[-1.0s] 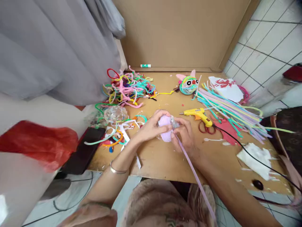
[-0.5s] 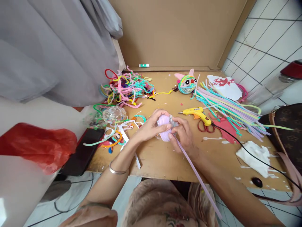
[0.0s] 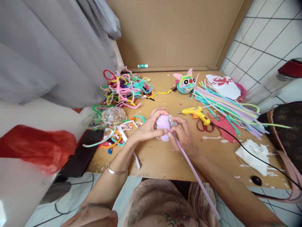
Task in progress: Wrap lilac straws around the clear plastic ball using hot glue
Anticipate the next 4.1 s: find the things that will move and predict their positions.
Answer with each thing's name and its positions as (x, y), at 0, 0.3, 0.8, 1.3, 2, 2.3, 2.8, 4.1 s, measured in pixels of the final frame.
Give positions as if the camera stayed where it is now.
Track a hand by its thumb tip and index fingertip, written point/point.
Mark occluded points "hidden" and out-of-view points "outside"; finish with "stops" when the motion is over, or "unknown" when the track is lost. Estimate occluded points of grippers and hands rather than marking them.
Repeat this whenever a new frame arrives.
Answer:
lilac pipe cleaner straws: (194, 173) (197, 172) (198, 165) (200, 163) (188, 160) (192, 165) (173, 132) (169, 108)
left hand: (167, 133)/(168, 117) (168, 131)/(169, 115) (169, 126)/(172, 121) (168, 126)/(172, 123) (169, 134)/(171, 119) (169, 137)/(173, 119) (169, 131)/(170, 117) (167, 127)/(171, 117)
right hand: (170, 134)/(170, 133) (171, 132)/(172, 131) (172, 128)/(174, 126) (172, 127)/(174, 126) (167, 130)/(172, 125) (169, 130)/(173, 124) (171, 127)/(171, 121) (169, 130)/(170, 119)

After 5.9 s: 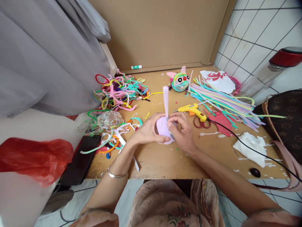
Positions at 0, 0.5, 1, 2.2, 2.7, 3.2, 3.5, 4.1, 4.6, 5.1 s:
lilac pipe cleaner straws: (166, 103) (164, 104) (163, 106) (164, 103) (161, 95) (158, 94) (160, 95) (160, 96) (160, 96) (161, 100)
right hand: (170, 123)/(169, 124) (172, 123)/(170, 125) (172, 124)/(170, 123) (190, 113)/(198, 108) (193, 111)/(197, 107) (190, 115)/(192, 109) (190, 116)/(192, 110) (191, 116)/(191, 109) (191, 115)/(192, 111) (192, 115)/(193, 115)

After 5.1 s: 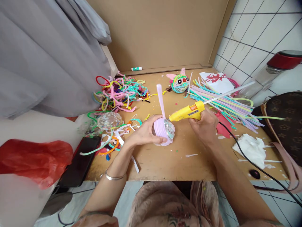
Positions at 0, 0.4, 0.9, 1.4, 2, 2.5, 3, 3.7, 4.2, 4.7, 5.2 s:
lilac pipe cleaner straws: (161, 102) (160, 100) (160, 100) (162, 101) (189, 112) (194, 148) (192, 150) stops
right hand: (192, 116)/(193, 117) (192, 115)/(194, 115) (193, 114)/(196, 113) (193, 114)/(201, 112) (172, 118)/(167, 120) (176, 132)/(172, 132) (174, 133)/(170, 134) (173, 135)/(169, 137) stops

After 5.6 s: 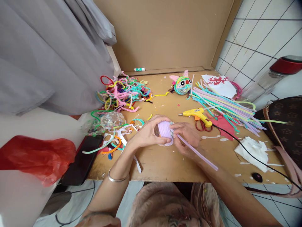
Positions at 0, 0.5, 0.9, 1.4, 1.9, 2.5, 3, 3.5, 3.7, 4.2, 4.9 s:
lilac pipe cleaner straws: (196, 151) (196, 152) (195, 152) (195, 149) (194, 148) (189, 158) (190, 158) (190, 156) (187, 156) (173, 142) (168, 131)
yellow hot glue gun: (198, 115) (198, 115) (198, 115) (198, 115) (198, 115) (198, 115) (198, 115) (198, 115) (198, 115) (191, 114) (198, 110)
left hand: (169, 141)/(170, 123) (169, 142)/(171, 126) (170, 142)/(171, 125) (171, 141)/(172, 124) (171, 140)/(172, 123) (168, 141)/(171, 126) (168, 141)/(172, 125) (172, 149)/(173, 124) (170, 144)/(173, 124) (168, 140)/(168, 120) (167, 138)/(167, 121)
right hand: (176, 135)/(173, 136) (175, 135)/(173, 137) (176, 135)/(172, 136) (175, 134)/(173, 134) (176, 132)/(173, 133) (174, 137)/(171, 137) (174, 136)/(171, 136) (174, 136)/(172, 136) (174, 135)/(172, 133) (189, 116)/(192, 110) (199, 115)/(205, 112)

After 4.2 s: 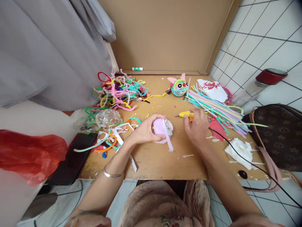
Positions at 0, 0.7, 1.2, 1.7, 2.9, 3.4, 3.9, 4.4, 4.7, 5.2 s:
lilac pipe cleaner straws: (169, 141) (165, 131) stops
yellow hot glue gun: (187, 115) (193, 112) (188, 112) (186, 113) (186, 113) (186, 113) (187, 112) (186, 112) (185, 112) (195, 112)
right hand: (185, 117)/(188, 112) (194, 116)/(200, 114) (188, 119)/(193, 116) (187, 119)/(191, 116) (187, 119)/(192, 118) (188, 119)/(193, 119) (189, 118)/(194, 118) (188, 119)/(192, 118) (187, 119)/(192, 117) (193, 116)/(199, 116)

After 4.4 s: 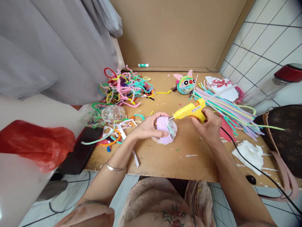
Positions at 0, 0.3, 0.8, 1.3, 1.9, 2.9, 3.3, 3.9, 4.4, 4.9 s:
lilac pipe cleaner straws: (169, 131) (169, 131) (170, 131) (169, 130) (179, 134) (182, 142) (182, 144) stops
yellow hot glue gun: (192, 111) (191, 111) (201, 111) (201, 112) stops
left hand: (168, 135)/(169, 119) (168, 136)/(169, 119) (168, 136)/(169, 119) (167, 135)/(168, 118) (166, 134)/(167, 117) (167, 134)/(167, 118) (167, 134)/(167, 118) (168, 127)/(168, 118) (166, 126)/(169, 119) (168, 128)/(169, 119)
right hand: (193, 118)/(198, 117) (192, 118)/(198, 116) (199, 115)/(205, 116) (193, 109)/(184, 103) (170, 130)/(174, 129) (169, 129)/(171, 130) (168, 131)/(171, 131) (168, 132)/(170, 131) stops

